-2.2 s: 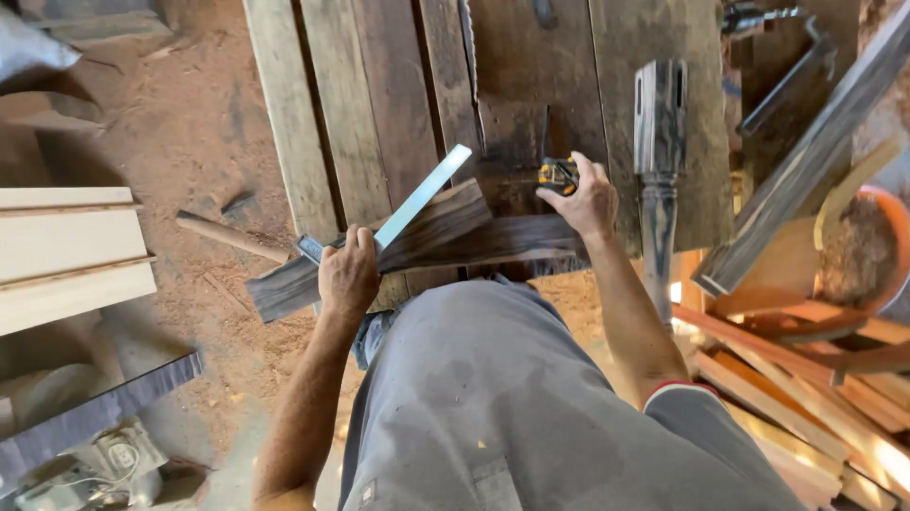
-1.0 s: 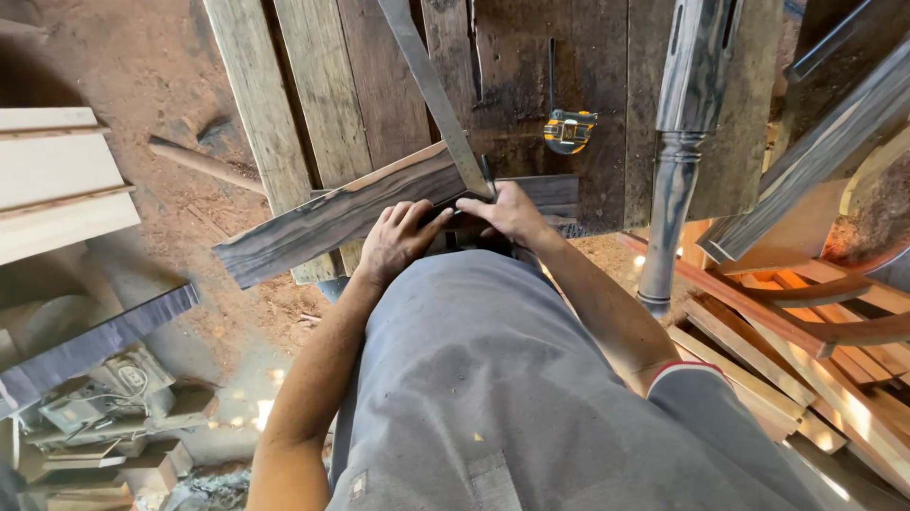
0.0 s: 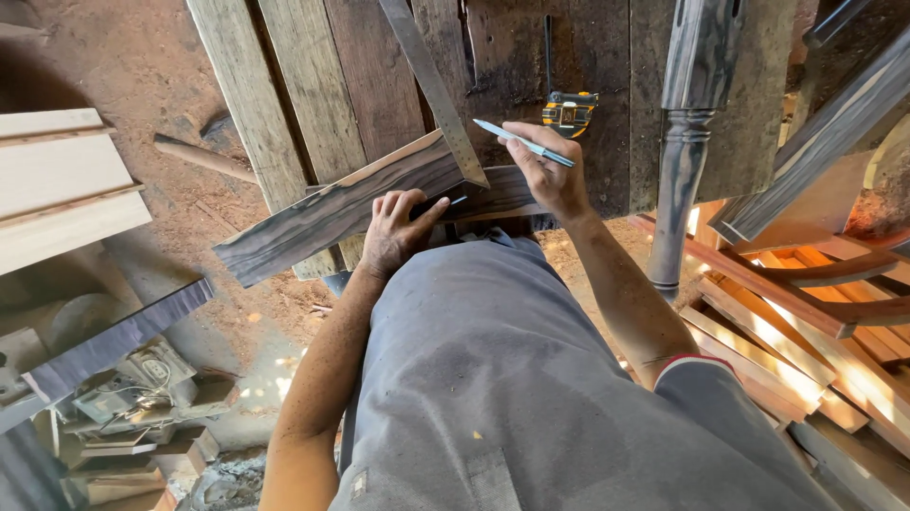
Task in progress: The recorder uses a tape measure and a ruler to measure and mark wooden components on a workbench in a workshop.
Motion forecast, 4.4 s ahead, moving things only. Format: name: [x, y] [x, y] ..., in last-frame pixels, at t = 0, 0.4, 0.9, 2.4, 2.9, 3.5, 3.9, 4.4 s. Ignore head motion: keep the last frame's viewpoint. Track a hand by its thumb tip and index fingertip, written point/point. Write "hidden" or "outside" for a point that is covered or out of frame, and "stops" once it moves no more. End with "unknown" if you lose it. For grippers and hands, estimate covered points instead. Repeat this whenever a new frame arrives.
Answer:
metal try square: [442, 111] [440, 109] [439, 106] [174, 233] [236, 150] [381, 139] [370, 146] [439, 110]
white pen with black cap: [523, 143] [507, 143] [523, 176] hidden [443, 83] [449, 136] [501, 122] [584, 99]
dark streaked wooden plank: [346, 210] [346, 210] [346, 210] [343, 194] [417, 44] [460, 52] [465, 85] [477, 110]
left hand: [430, 227]/[446, 200] [432, 229]/[446, 199] [431, 227]/[446, 198] [224, 241]/[219, 221] [275, 193]/[267, 188] [380, 163]/[366, 156] [362, 158]/[357, 149] [433, 138]/[407, 81]
right hand: [514, 137]/[507, 123] [494, 141]/[490, 123] [511, 175]/[507, 172] [372, 219]/[352, 165] [408, 64]/[402, 67] [448, 69]/[438, 93] [544, 127]/[576, 77] [526, 122]/[538, 84]

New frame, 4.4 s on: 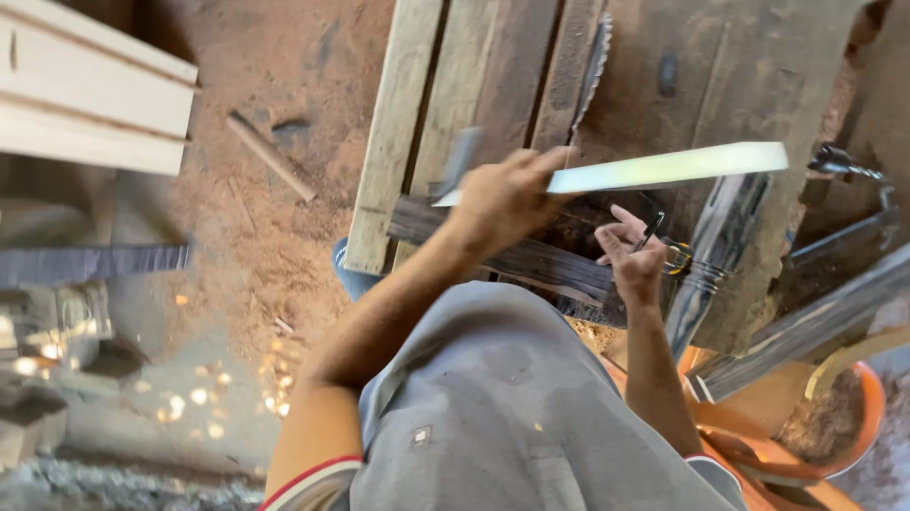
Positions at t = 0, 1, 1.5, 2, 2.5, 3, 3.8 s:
metal try square: [583, 179] [469, 115] [462, 123] [462, 102] [463, 102] [462, 100] [449, 123]
white pen with black cap: [647, 233] [579, 203] [535, 115] [443, 130] [428, 137] [422, 141] [565, 168]
dark streaked wooden plank: [597, 194] [565, 180] [561, 182] [570, 182] [573, 181] [573, 184] [596, 194]
left hand: [569, 194]/[571, 151] [515, 203]/[521, 180] [508, 203]/[515, 182] [501, 210]/[510, 190] [499, 212]/[509, 193] [496, 213]/[511, 198] [525, 212]/[514, 172]
right hand: [599, 228]/[615, 209] [571, 168]/[561, 197] [510, 125]/[511, 132] [435, 153]/[461, 157] [418, 164]/[448, 158] [419, 165]/[442, 159] [529, 198]/[523, 206]

